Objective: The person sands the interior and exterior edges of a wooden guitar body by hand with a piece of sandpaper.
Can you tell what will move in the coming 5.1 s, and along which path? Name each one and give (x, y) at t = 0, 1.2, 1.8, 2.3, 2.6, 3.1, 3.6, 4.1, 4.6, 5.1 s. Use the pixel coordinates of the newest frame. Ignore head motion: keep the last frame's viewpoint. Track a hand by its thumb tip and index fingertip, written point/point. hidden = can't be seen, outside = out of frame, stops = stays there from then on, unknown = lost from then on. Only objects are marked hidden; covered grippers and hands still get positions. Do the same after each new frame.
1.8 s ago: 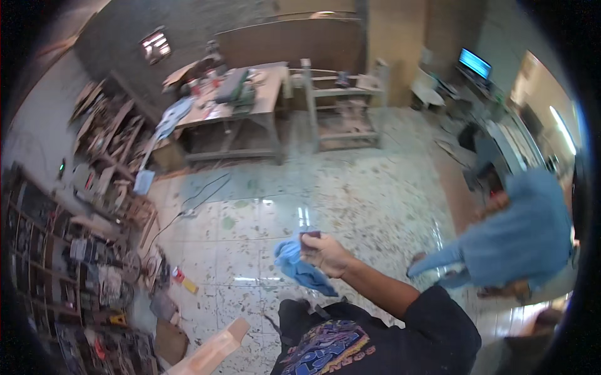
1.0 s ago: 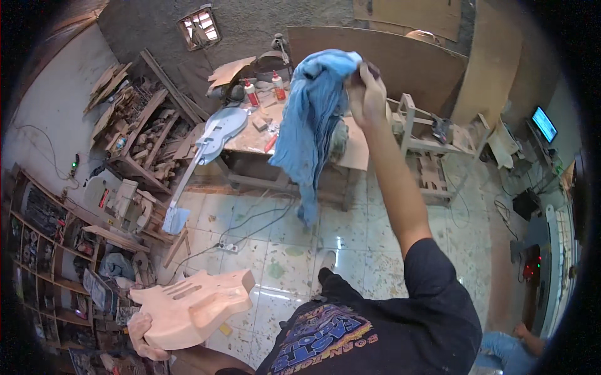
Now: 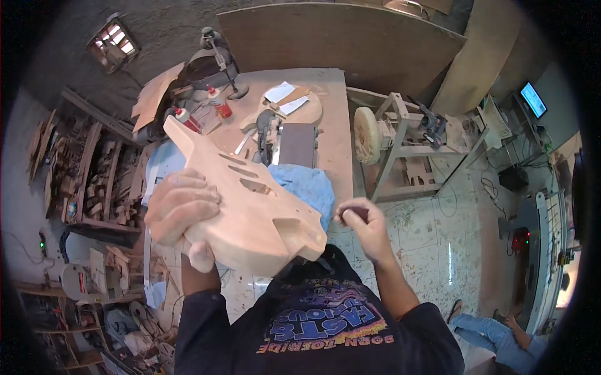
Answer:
unfinished wooden guitar body: (246, 211) (287, 188) (283, 187) (283, 189) (282, 191) (279, 194) (278, 191) (274, 195) (273, 196) (271, 190)
folded dark red sandpaper: (355, 215) (343, 184) (324, 196) (331, 195) (324, 192) (333, 192) (336, 193) (335, 192) (325, 190) (314, 186)
left hand: (210, 253)/(212, 202) (265, 199)/(254, 185) (255, 204)/(251, 182) (243, 204)/(247, 179) unknown
right hand: (346, 213)/(341, 208) (341, 192)/(335, 191) (321, 204)/(326, 202) (326, 207)/(333, 204) (319, 207)/(326, 201) (325, 205)/(331, 201) (331, 204)/(335, 201) (328, 203)/(333, 199) (319, 204)/(326, 197) (310, 198)/(314, 196)

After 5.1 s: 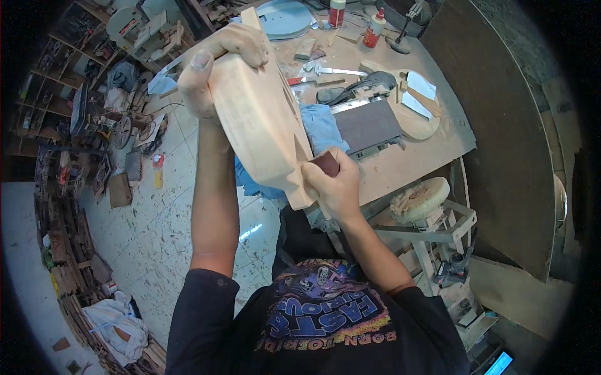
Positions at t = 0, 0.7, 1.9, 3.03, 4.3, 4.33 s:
unfinished wooden guitar body: (263, 117) (262, 118) (272, 119) (277, 112) stops
folded dark red sandpaper: (325, 165) (332, 188) (328, 161) (324, 156) (337, 178) (336, 168)
left hand: (196, 64)/(253, 63) (199, 68)/(253, 65) (210, 55)/(261, 57) (213, 58)/(264, 60) (223, 49)/(269, 57) (225, 51)/(271, 58)
right hand: (307, 168)/(314, 172) (309, 180)/(317, 184) (307, 168)/(317, 172) (308, 169)/(318, 172) (318, 180)/(323, 180) (316, 173)/(321, 174)

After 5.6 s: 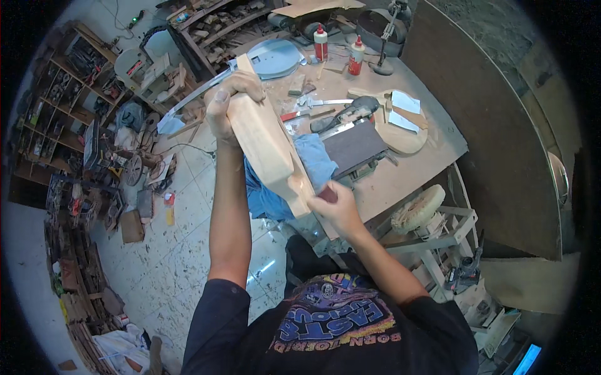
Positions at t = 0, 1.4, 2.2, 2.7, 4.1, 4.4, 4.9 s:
unfinished wooden guitar body: (268, 139) (270, 142) (266, 138) (258, 132) (258, 119) stops
folded dark red sandpaper: (326, 194) (323, 181) (319, 172) (304, 159) stops
left hand: (223, 96)/(259, 97) (225, 89)/(255, 90) (217, 83)/(247, 94) (207, 82)/(246, 92) (197, 68)/(248, 76) stops
right hand: (306, 193)/(315, 195) (307, 187)/(315, 162) (309, 173)/(309, 156) (296, 165)/(295, 153) (299, 160)/(300, 149) stops

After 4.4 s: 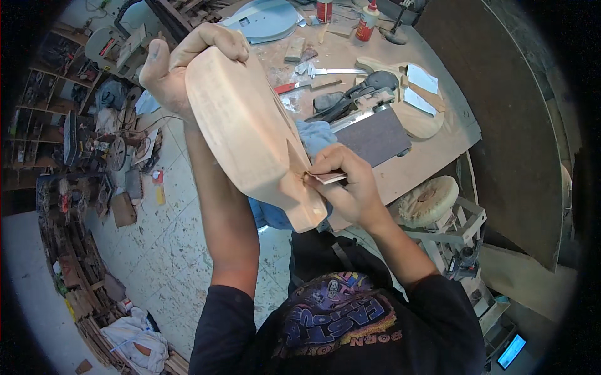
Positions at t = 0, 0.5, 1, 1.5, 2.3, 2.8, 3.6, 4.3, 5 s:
folded dark red sandpaper: (326, 177) (320, 177) (315, 172) (309, 170) (315, 169) (315, 170) (326, 159) (323, 152) (345, 142)
left hand: (139, 55)/(229, 53) (136, 56)/(225, 53) (132, 60)/(222, 52) (131, 65)/(226, 53) (136, 57)/(232, 47) (131, 63)/(231, 53) (140, 61)/(217, 59) (148, 54)/(226, 58) (157, 50)/(228, 58)
right hand: (310, 178)/(314, 169) (306, 174)/(310, 165) (301, 171)/(309, 165) (300, 169)/(307, 163) (303, 169)/(310, 161) (304, 176)/(309, 164) (304, 181)/(320, 138) (302, 175)/(316, 130) (323, 151)/(335, 123)

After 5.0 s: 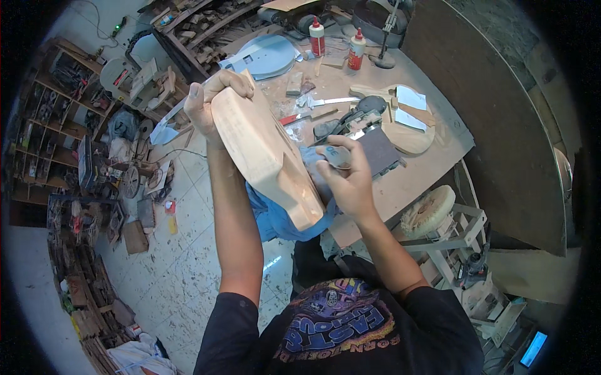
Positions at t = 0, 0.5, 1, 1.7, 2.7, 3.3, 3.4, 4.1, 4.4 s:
unfinished wooden guitar body: (263, 148) (261, 146) (261, 142) (261, 136) stops
folded dark red sandpaper: (336, 158) (325, 186) (316, 185) (312, 175) (307, 158) (314, 172) (310, 158) (313, 167) (311, 167)
left hand: (189, 87)/(240, 96) (216, 99)/(245, 98) (224, 89)/(254, 91) (218, 81)/(250, 84) (222, 74)/(252, 79) (219, 78)/(249, 82) (224, 75)/(252, 80) (221, 77)/(248, 82) (221, 77)/(246, 83)
right hand: (319, 167)/(327, 144) (314, 195)/(312, 185) (305, 185)/(306, 176) (297, 173)/(302, 165) (295, 162)/(303, 156) (297, 167)/(303, 161) stops

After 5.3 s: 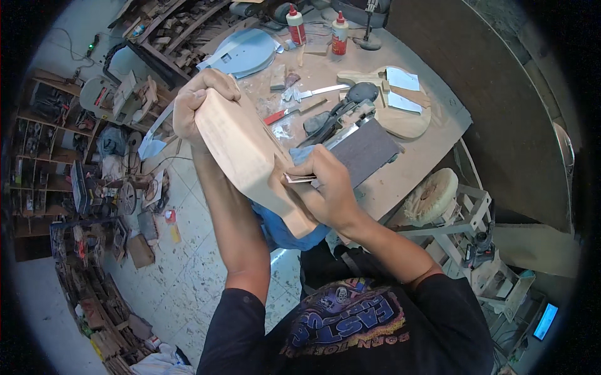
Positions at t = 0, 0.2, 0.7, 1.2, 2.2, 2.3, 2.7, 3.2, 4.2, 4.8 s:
unfinished wooden guitar body: (249, 153) (250, 152) (248, 155) (250, 148) (254, 157) (253, 159) (254, 161) (252, 160) (248, 152) (239, 141)
folded dark red sandpaper: (300, 178) (304, 176) (309, 185) (373, 163) (312, 166) (313, 169) (313, 170) (312, 168) (334, 176) (322, 177)
left hand: (193, 96)/(225, 93) (194, 95)/(226, 94) (190, 98)/(222, 96) (190, 96)/(222, 91) (196, 98)/(227, 96) (193, 100)/(224, 98) (194, 101)/(224, 99) (194, 101)/(223, 99) (190, 87)/(219, 93) (190, 80)/(221, 88)
right hand: (293, 184)/(302, 174) (294, 186)/(302, 178) (296, 190)/(300, 181) (356, 161)/(362, 152) (298, 189)/(304, 155) (298, 190)/(303, 156) (299, 189)/(302, 155) (298, 188)/(300, 153) (322, 181)/(320, 173) (310, 187)/(309, 179)

